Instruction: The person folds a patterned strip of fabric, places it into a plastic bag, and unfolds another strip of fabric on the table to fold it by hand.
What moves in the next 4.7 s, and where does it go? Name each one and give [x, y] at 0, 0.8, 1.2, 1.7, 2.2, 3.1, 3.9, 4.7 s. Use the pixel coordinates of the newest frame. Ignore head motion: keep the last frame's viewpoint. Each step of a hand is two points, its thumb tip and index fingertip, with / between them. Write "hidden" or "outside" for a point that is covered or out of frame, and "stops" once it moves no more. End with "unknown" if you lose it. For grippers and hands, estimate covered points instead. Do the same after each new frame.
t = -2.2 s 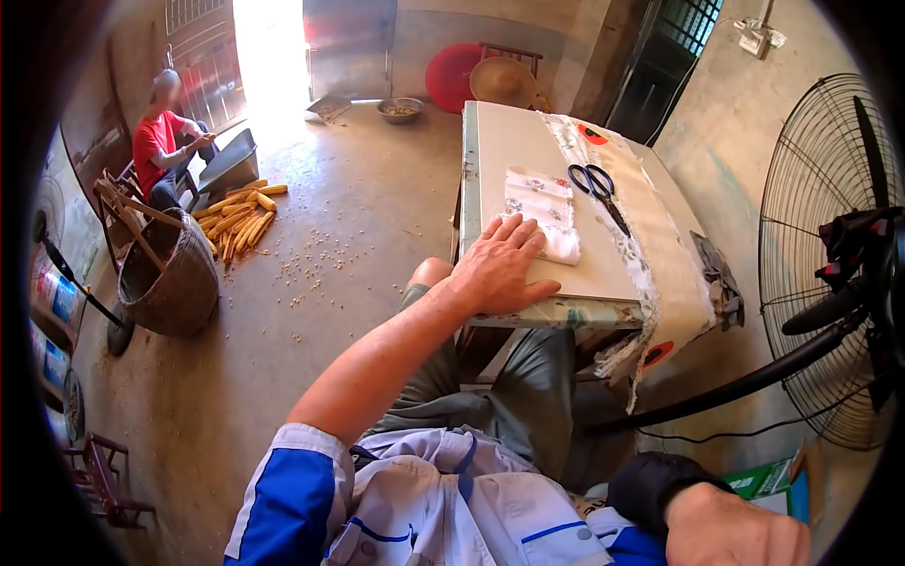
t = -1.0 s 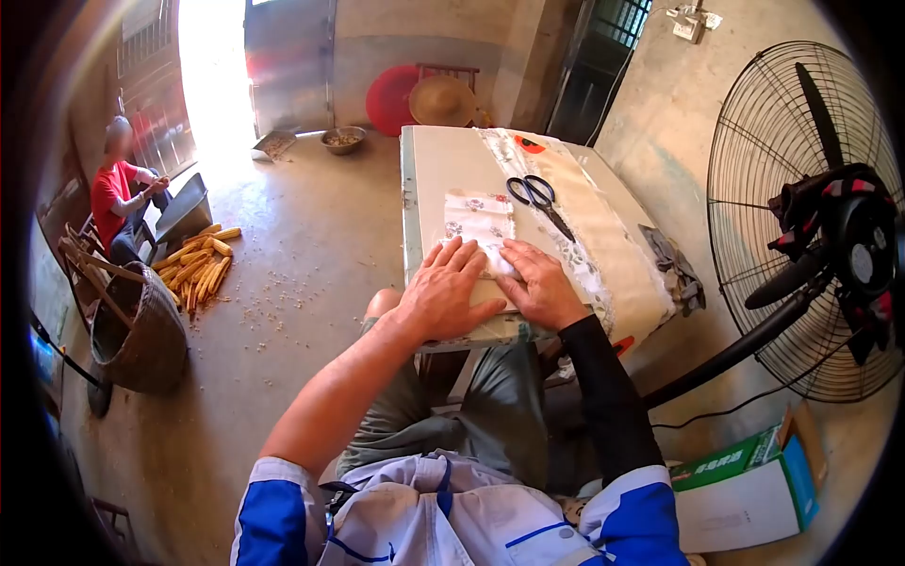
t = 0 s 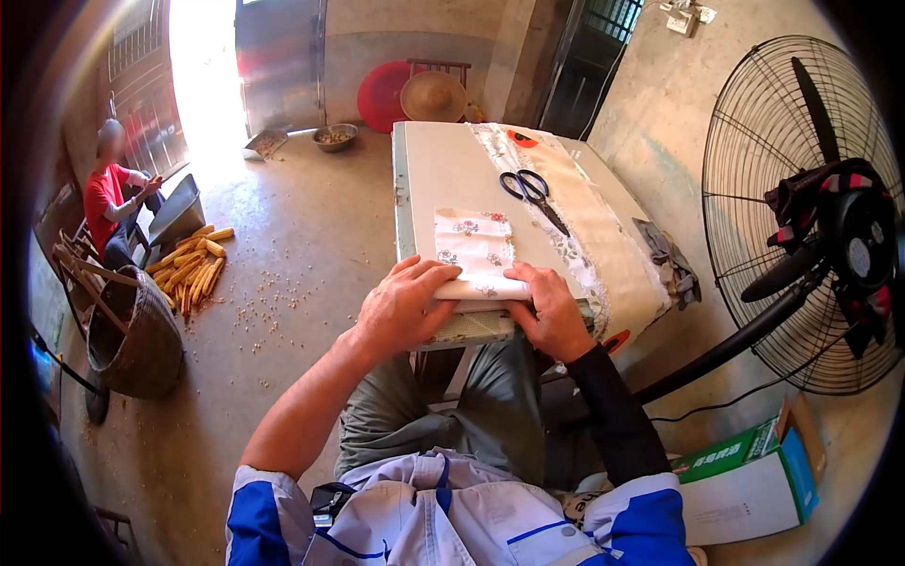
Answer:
white floral fabric strip: [477, 259] [479, 247] [479, 244] [479, 287] [483, 276] [490, 267] [494, 291] [504, 356]
left hand: [449, 303]/[455, 272] [457, 257]/[439, 214] [460, 265]/[462, 250] [462, 344]/[463, 293] [452, 294]/[449, 261] [473, 282]/[475, 250] [474, 301]/[479, 280] [473, 367]/[475, 365]
right hand: [507, 304]/[514, 266] [508, 256]/[526, 229] [496, 268]/[504, 248] [508, 337]/[510, 290] [516, 299]/[523, 269] [512, 271]/[514, 262] [515, 300]/[519, 272] [534, 334]/[535, 312]

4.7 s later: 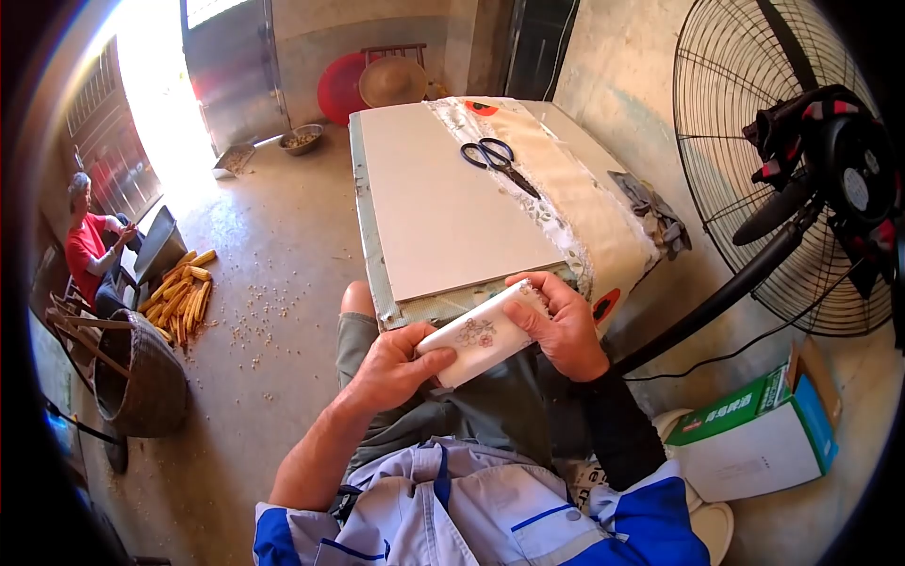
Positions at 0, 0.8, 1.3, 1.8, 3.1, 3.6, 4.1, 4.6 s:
white floral fabric strip: [481, 334] [457, 356] [486, 393] [484, 373] [434, 258] [431, 267] stops
left hand: [450, 350]/[454, 347] [472, 387]/[489, 380] [445, 381]/[452, 311] [449, 361]/[453, 344] [408, 295]/[398, 227] [412, 299]/[397, 232] [412, 290]/[392, 235] [394, 268]/[387, 231]
right hand: [507, 307]/[507, 283] [473, 372]/[462, 349] [488, 400]/[485, 387] [499, 357]/[492, 352] [481, 266]/[466, 247] [452, 270]/[448, 235] [445, 260]/[446, 239] [452, 265]/[452, 239]

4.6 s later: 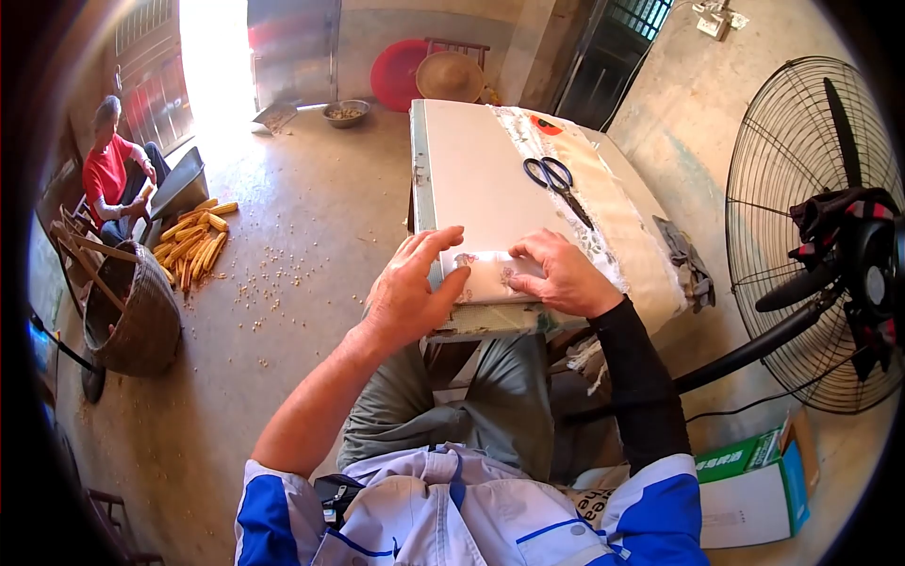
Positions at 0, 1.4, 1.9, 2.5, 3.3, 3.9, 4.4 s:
white floral fabric strip: [489, 276] [521, 239] [521, 252] [527, 268] [538, 250] stops
left hand: [456, 270]/[457, 231] [487, 253]/[501, 232] [493, 263]/[501, 225] [499, 264]/[498, 247] [526, 250]/[532, 235] [525, 264]/[528, 240] [526, 268]/[531, 242]
right hand: [510, 279]/[513, 252] [564, 261]/[556, 232] [555, 282]/[552, 251] [555, 250]/[554, 247] [536, 287]/[541, 264] [540, 276]/[546, 257] [543, 275]/[549, 259]

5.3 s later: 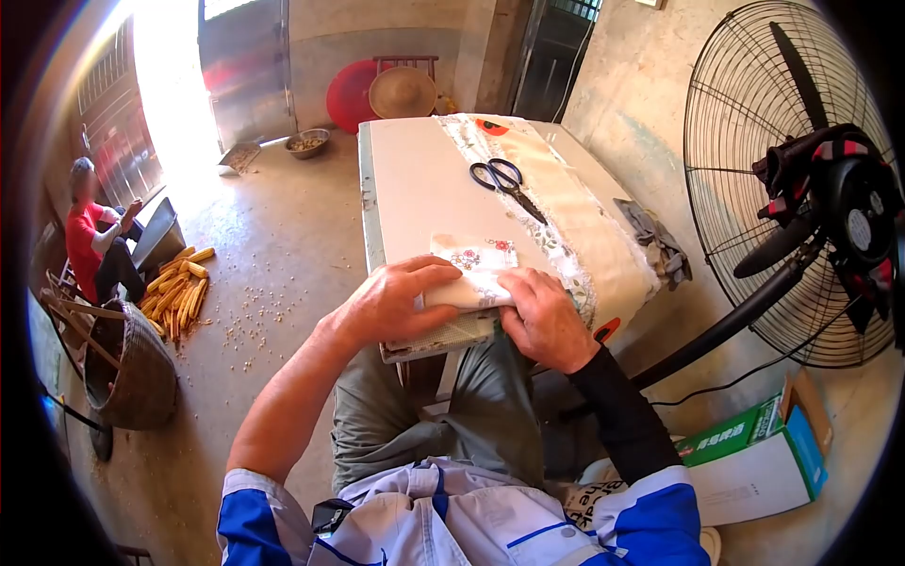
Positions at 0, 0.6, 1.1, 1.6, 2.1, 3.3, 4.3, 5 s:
white floral fabric strip: [471, 275] [477, 251] [486, 255] [483, 250] [491, 331] [513, 324] hidden hidden
left hand: [445, 314]/[454, 275] [444, 250]/[431, 217] [466, 271]/[466, 246] [467, 269]/[468, 247] [474, 339]/[471, 325] [513, 400]/[540, 404] [486, 400]/[489, 398] [483, 410]/[484, 402]
right hand: [505, 310]/[503, 276] [501, 259]/[524, 228] [497, 258]/[505, 253] [501, 268]/[502, 248] [520, 310]/[523, 275] [524, 338]/[494, 301] outside [577, 538]/[578, 536]

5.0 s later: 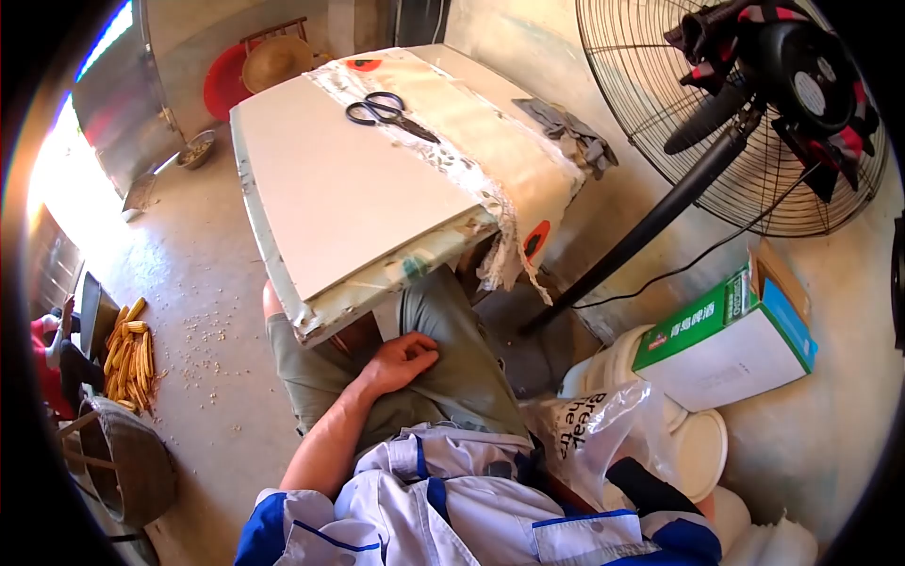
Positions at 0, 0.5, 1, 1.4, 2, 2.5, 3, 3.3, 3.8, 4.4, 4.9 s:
left hand: [434, 357]/[433, 348] [431, 369]/[427, 353] [424, 374]/[419, 360] stops
right hand: [579, 452]/[580, 450] [604, 479]/[613, 480] [374, 565]/[331, 545] outside [519, 233]/[525, 207] [527, 230]/[535, 226] [524, 244]/[531, 240] [546, 212]/[564, 201] [566, 214]/[576, 213] [549, 216]/[557, 210] [553, 209]/[557, 212]

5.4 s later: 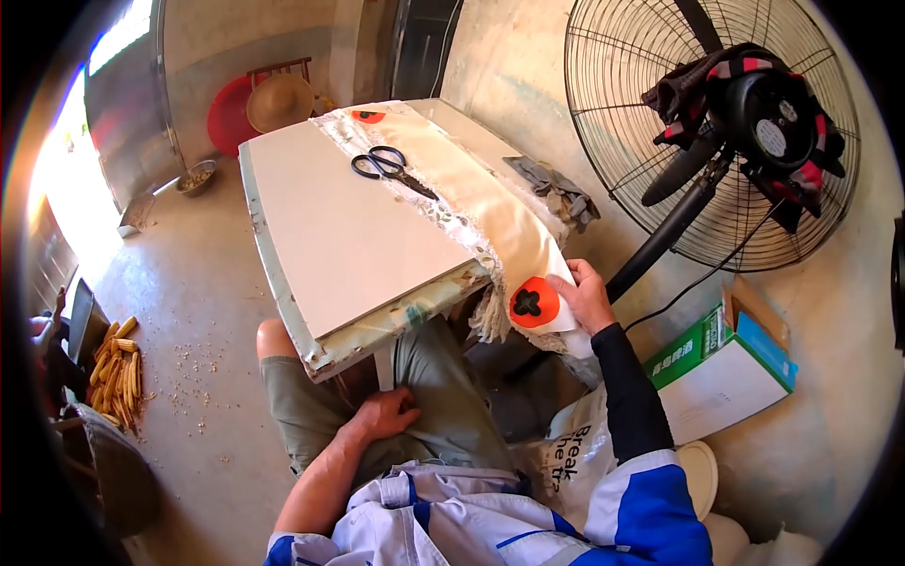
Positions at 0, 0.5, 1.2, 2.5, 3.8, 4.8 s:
cream fabric strip with orange prints: [474, 184] [486, 190] [491, 198] [475, 184] [433, 202] [299, 165]
left hand: [418, 414]/[409, 403] [455, 390]/[451, 374] [522, 316]/[525, 326] [516, 325]/[518, 334] [422, 172]/[444, 176] [274, 138]/[296, 140]
right hand: [550, 274]/[555, 270] [557, 280]/[551, 292] [563, 278]/[542, 288] [556, 325]/[540, 311] [532, 356]/[527, 346] [373, 298]/[354, 281]

